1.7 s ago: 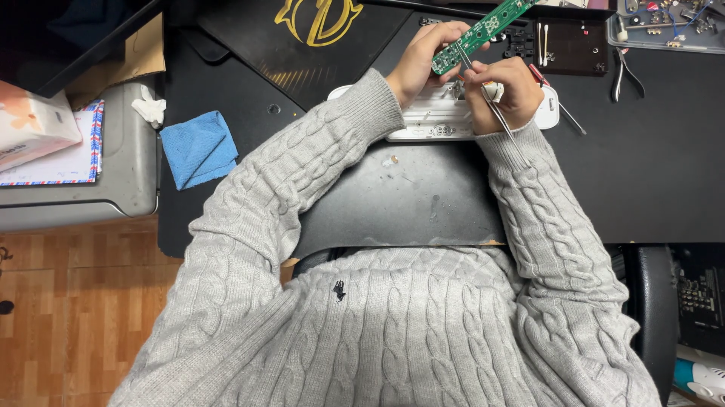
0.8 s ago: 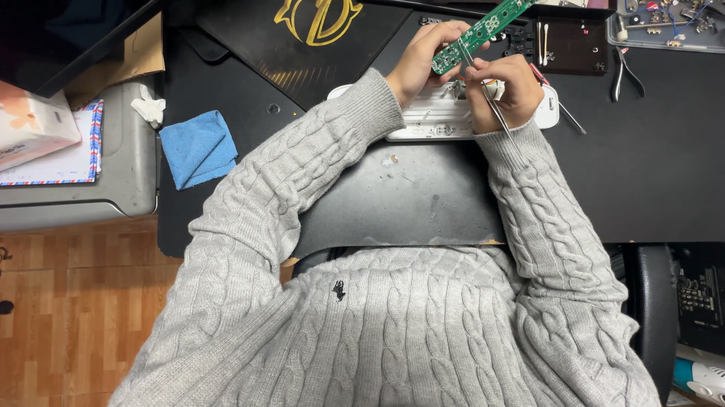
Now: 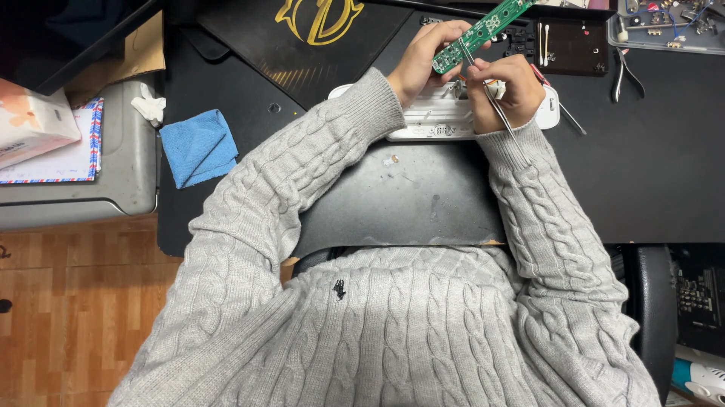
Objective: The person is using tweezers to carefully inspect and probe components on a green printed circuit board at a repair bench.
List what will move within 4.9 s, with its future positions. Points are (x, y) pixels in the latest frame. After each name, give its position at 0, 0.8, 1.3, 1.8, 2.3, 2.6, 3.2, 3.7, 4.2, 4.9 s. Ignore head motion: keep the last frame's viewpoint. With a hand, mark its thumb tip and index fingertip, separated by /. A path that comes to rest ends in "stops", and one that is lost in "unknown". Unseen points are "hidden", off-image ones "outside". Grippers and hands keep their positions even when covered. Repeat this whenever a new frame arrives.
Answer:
left hand: (461, 28)/(488, 49) (463, 28)/(488, 48) (468, 35)/(486, 47) (469, 40)/(486, 47) stops

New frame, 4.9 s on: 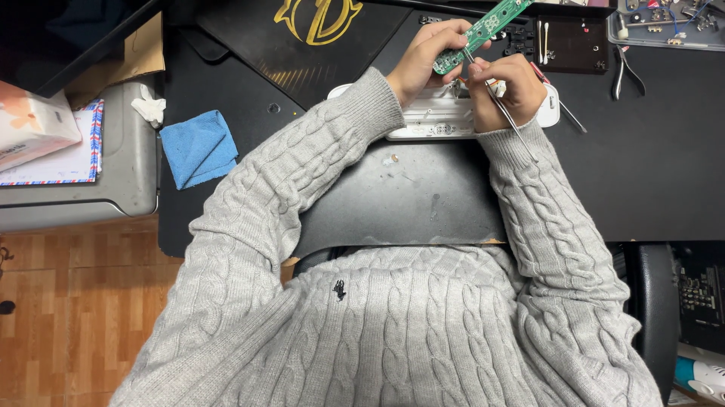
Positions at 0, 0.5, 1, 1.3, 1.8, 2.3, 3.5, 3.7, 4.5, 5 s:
left hand: (466, 40)/(487, 48) (462, 25)/(490, 48) (461, 24)/(490, 49) (460, 23)/(489, 49) (460, 24)/(489, 49) (457, 22)/(480, 42) (455, 17)/(487, 39) (460, 20)/(485, 45) stops

